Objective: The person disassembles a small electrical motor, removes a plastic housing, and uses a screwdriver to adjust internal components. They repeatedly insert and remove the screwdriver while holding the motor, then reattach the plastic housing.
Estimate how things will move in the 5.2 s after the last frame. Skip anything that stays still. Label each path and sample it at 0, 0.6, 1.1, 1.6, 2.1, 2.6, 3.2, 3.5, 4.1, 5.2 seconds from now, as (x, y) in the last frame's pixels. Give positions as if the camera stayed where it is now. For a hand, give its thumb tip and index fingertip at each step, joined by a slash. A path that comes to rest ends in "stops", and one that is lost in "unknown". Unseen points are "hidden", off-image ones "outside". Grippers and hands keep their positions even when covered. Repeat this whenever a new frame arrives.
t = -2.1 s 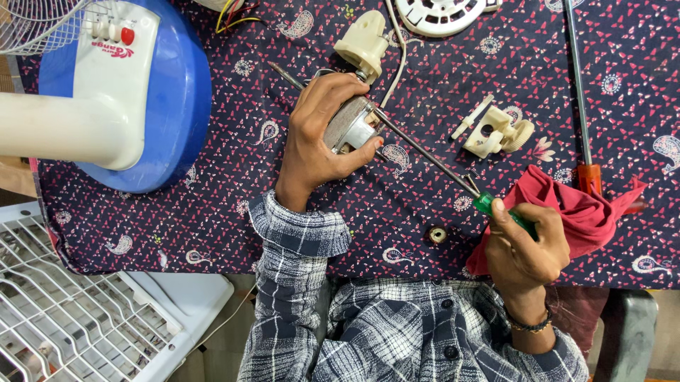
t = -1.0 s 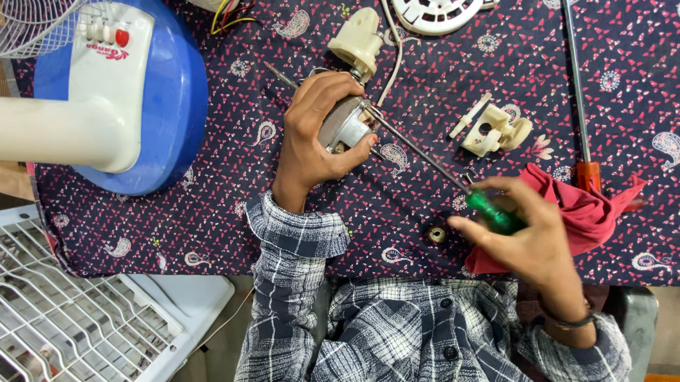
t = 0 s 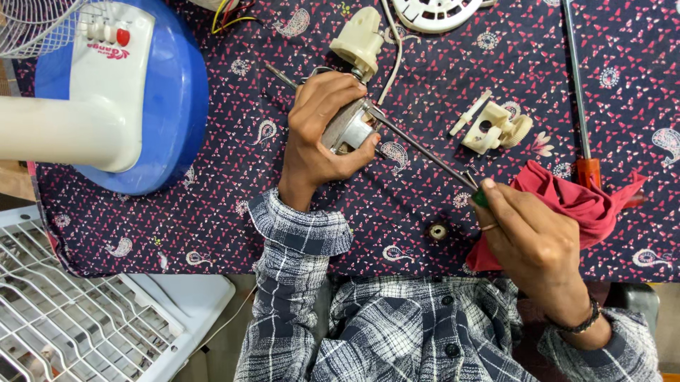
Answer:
metal fan motor with cream plastic gearbox: (346, 124) (349, 125) (349, 123) (347, 125) (345, 119) (355, 115) (345, 96) (329, 111) (319, 104) (313, 104)
green-handled screwdriver: (477, 192) (467, 193) (461, 187) (464, 188) (461, 183) (458, 181) (589, 125) (534, 129) stops
long thin metal screw: (471, 178) (471, 178) (471, 178) (471, 178) (471, 178) (471, 178) (471, 178) (442, 174) (349, 159) hidden
left hand: (373, 136)/(360, 92) (373, 135)/(363, 91) (373, 132)/(361, 89) (374, 133)/(361, 90) (370, 128)/(359, 86) (375, 125)/(365, 81) (364, 104)/(342, 54) (335, 109)/(313, 62) (279, 82)/(291, 53) (284, 85)/(299, 66)
right hand: (477, 210)/(486, 187) (469, 208)/(480, 187) (465, 200)/(468, 184) (467, 207)/(473, 180) (455, 206)/(461, 175) (464, 177)/(459, 200) (585, 147)/(611, 132) (471, 192)/(479, 171) (363, 167)/(365, 155) (345, 169)/(344, 166)

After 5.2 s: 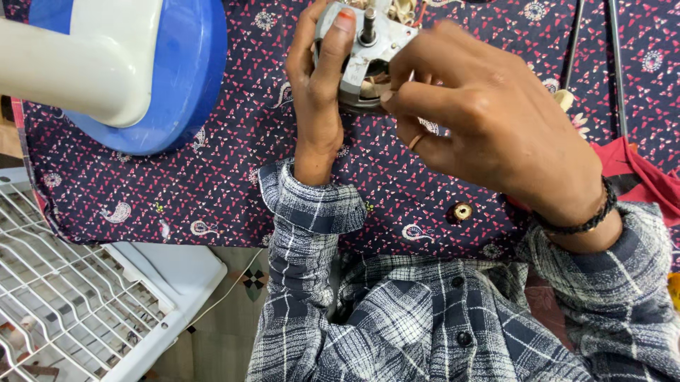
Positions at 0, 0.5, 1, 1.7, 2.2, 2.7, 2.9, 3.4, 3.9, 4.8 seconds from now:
metal fan motor with cream plastic gearbox: (367, 55) (373, 49) (363, 54) (352, 74) (354, 72) (358, 76) (357, 76) (361, 76) stops
green-handled screwdriver: (568, 69) (568, 69) (574, 117) outside hidden hidden hidden hidden (432, 65) (536, 54)
left hand: (342, 26)/(354, 12) (348, 24)/(349, 1) (332, 36)/outside (324, 77)/(324, 18) (328, 72)/(331, 14) (333, 77)/(335, 15) (335, 74)/(334, 13) (337, 76)/(336, 14) (350, 77)/(344, 18) (346, 81)/(345, 19)
right hand: (408, 122)/(414, 115) (395, 117)/(412, 112) (556, 147)/(587, 118) outside unknown

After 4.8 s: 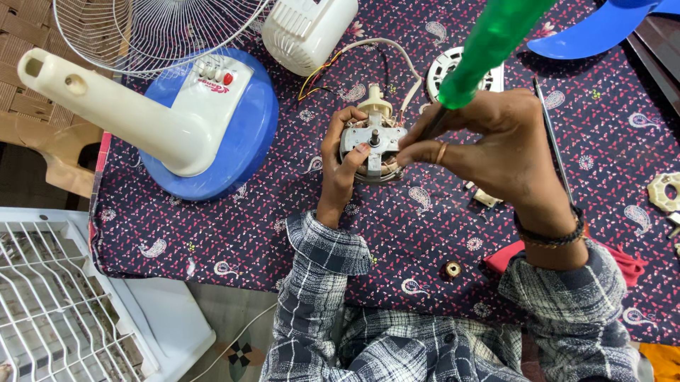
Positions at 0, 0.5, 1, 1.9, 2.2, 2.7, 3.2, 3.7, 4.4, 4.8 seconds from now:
green-handled screwdriver: (449, 102) (431, 118) (444, 110) (438, 114) (436, 129) (425, 101) (493, 64) (450, 80) (440, 89) (423, 106)
right hand: (403, 150)/(407, 134) (410, 157)/(411, 122) (412, 150)/(410, 138) (414, 152)/(407, 140) (394, 162)/(406, 133) (402, 138)/(414, 133) (457, 96)/(451, 88) (421, 114)/(420, 108) (416, 119)/(416, 112) (406, 138)/(400, 117)

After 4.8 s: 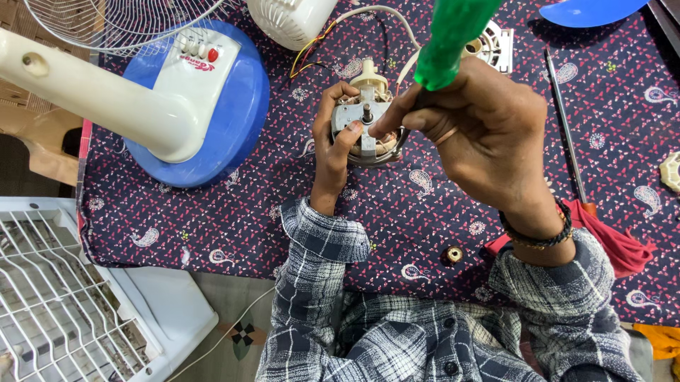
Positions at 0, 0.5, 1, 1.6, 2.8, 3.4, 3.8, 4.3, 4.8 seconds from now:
green-handled screwdriver: (430, 83) (442, 66) (441, 58) (437, 68) (468, 93) (440, 77) (478, 83) (470, 82) (470, 75)
left hand: (354, 126)/(356, 91) (355, 126)/(355, 91) (355, 126)/(355, 91) (354, 127)/(356, 92) (352, 126)/(354, 93) (370, 131)/(367, 97) (362, 130)/(362, 97) stops
right hand: (410, 120)/(403, 95) (411, 103)/(414, 87) (411, 96)/(418, 80) (406, 106)/(410, 89) (437, 126)/(424, 125) (416, 118)/(416, 83) (440, 111)/(441, 108) (435, 113)/(437, 105) (437, 104)/(436, 100)

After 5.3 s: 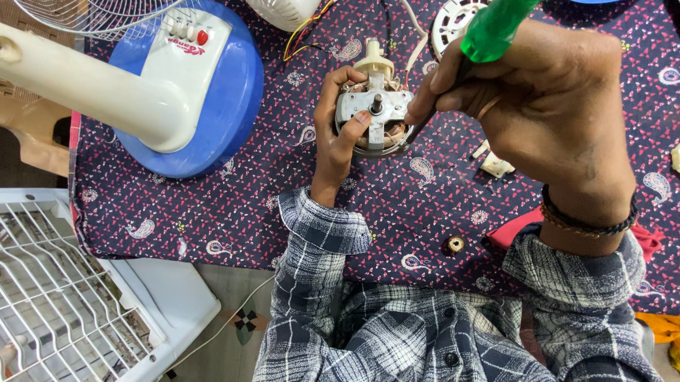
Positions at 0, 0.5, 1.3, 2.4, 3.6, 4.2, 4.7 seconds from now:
green-handled screwdriver: (477, 53) (474, 54) (484, 69) (509, 61) (482, 53) (448, 46) (458, 21)
right hand: (444, 93)/(444, 78) (426, 88)/(443, 55) (419, 103)/(449, 47) (452, 108)/(434, 76) (454, 104)/(426, 97) (429, 98)/(410, 77) (421, 80)/(425, 28)

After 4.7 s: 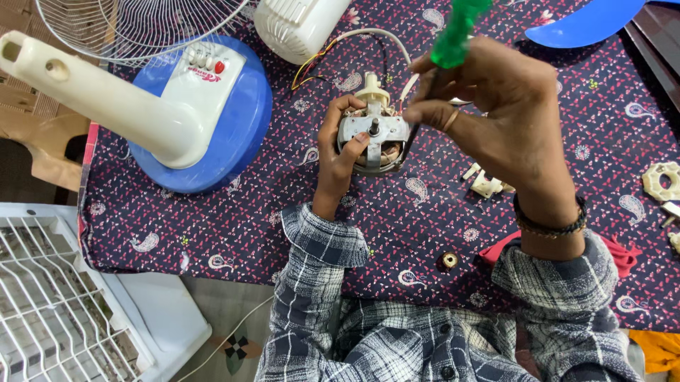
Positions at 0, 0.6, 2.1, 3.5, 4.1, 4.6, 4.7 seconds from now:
green-handled screwdriver: (443, 62) (449, 88) (451, 71) (429, 96) (423, 97) (401, 103) (405, 93)
right hand: (414, 106)/(417, 66) (425, 114)/(424, 93) (412, 106)/(423, 87) (403, 116)/(413, 106) (392, 119)/(402, 102) (395, 132)/(378, 100) (410, 128)/(383, 101)

